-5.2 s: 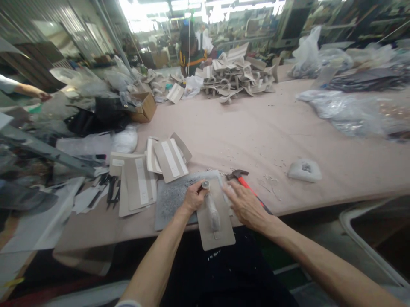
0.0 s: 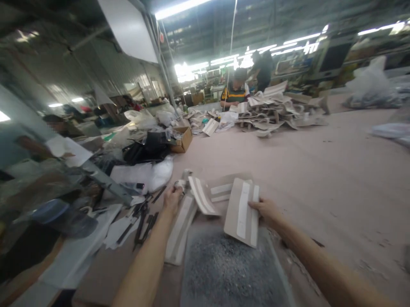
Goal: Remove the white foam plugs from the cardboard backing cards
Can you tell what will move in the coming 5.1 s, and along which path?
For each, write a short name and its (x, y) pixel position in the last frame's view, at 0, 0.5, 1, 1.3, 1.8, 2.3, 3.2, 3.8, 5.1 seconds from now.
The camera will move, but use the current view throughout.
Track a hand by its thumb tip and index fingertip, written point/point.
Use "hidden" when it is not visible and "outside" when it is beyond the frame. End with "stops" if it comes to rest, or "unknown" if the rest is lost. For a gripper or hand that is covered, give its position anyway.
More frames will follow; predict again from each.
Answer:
red and black claw hammer: (318, 244) (318, 244) (318, 244) (318, 244) (334, 297) (324, 288) (317, 287) (341, 306) (325, 301)
metal punch with white wrap: (179, 185) (218, 193) (211, 246) (239, 251) (238, 251) (244, 254) (245, 257) (215, 230) (247, 258)
beige card with handle: (242, 211) (281, 228) outside outside outside outside outside outside outside
left hand: (190, 186)/(189, 188) (227, 195)/(223, 192) (218, 252)/(211, 236) (249, 260)/(243, 251) (246, 257)/(244, 250) (249, 263)/(252, 260) (248, 264)/(251, 257) (228, 237)/(221, 231) (252, 270)/(254, 267)
right hand: (251, 203)/(250, 200) (289, 221)/(283, 224) outside outside outside (318, 303)/outside (318, 293)/(320, 295) outside/(258, 302) (316, 299)/(315, 304)

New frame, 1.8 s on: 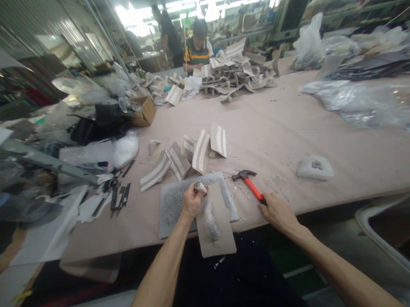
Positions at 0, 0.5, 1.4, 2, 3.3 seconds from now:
red and black claw hammer: (259, 196) (244, 185) (248, 192) (256, 195) (249, 195)
metal punch with white wrap: (200, 188) (204, 188) (206, 190) (177, 175) (206, 190)
beige card with handle: (215, 223) (214, 221) (214, 222) (207, 218) (217, 226)
left hand: (205, 189)/(205, 186) (207, 192)/(210, 190) (207, 193)/(210, 189) (186, 176)/(183, 176) (209, 195)/(211, 193)
right hand: (261, 203)/(262, 200) (240, 194)/(245, 201) (248, 195)/(251, 196) (215, 213)/(212, 211) (245, 197)/(244, 199)

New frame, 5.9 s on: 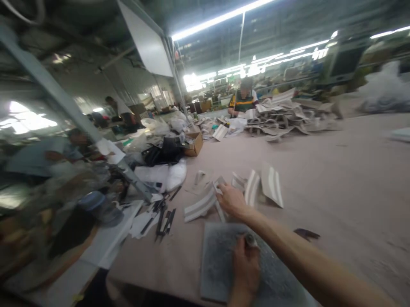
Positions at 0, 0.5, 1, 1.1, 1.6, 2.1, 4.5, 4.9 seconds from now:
red and black claw hammer: (309, 235) (309, 235) (309, 235) (309, 235) (309, 235) (357, 291) (369, 296) (369, 296)
metal punch with white wrap: (250, 242) (239, 242) (228, 241) (226, 241) (263, 250) (265, 257) hidden (259, 251)
beige card with handle: (201, 204) (206, 200) (278, 292) outside outside outside outside outside
right hand: (223, 193)/(222, 189) (209, 202)/(202, 202) (287, 263)/(281, 254) (300, 295)/(293, 290) outside (350, 300)/(359, 299) (272, 281)/(273, 268) (272, 305)/(281, 277)

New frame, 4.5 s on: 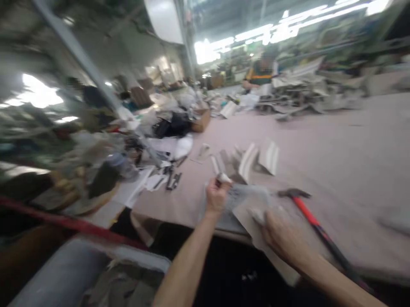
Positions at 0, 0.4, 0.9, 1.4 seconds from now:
beige card with handle: (264, 234) (255, 247) (252, 238) (253, 240)
right hand: (251, 216)/(254, 210) (249, 231)/(260, 219) (254, 241)/(250, 228) (249, 236)/(252, 239)

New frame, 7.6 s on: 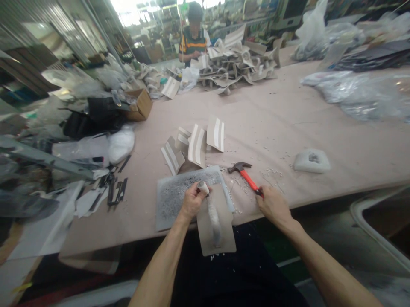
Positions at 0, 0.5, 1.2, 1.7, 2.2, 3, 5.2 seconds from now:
red and black claw hammer: (256, 189) (252, 193) (233, 203) (254, 185) (262, 194) (262, 194) (255, 194)
metal punch with white wrap: (203, 187) (207, 189) (206, 191) (206, 191) (193, 182) (200, 187) (210, 192)
left hand: (208, 190)/(207, 187) (209, 194)/(211, 191) (209, 195)/(212, 194) (211, 196)/(211, 187) (198, 181)/(196, 180) (206, 189)/(205, 185) (213, 197)/(214, 196)
right hand: (259, 195)/(259, 192) (247, 192)/(249, 194) (240, 201)/(247, 209) (251, 192)/(249, 185) (216, 220)/(210, 219) (212, 214)/(215, 203) (257, 199)/(259, 202)

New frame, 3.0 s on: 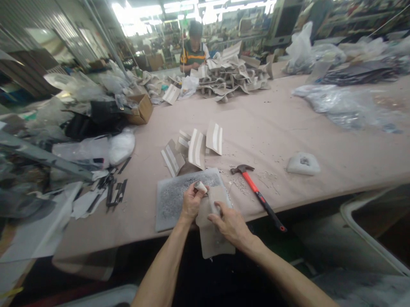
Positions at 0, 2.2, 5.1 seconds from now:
red and black claw hammer: (258, 193) (252, 194) (241, 189)
metal punch with white wrap: (201, 187) (210, 192) (184, 190)
beige card with handle: (172, 158) (172, 158) (211, 215)
left hand: (206, 188)/(205, 186) (213, 196)/(214, 196) (190, 190)/(190, 187)
right hand: (211, 213)/(214, 202) (253, 198)/(256, 202) (216, 203)/(209, 196)

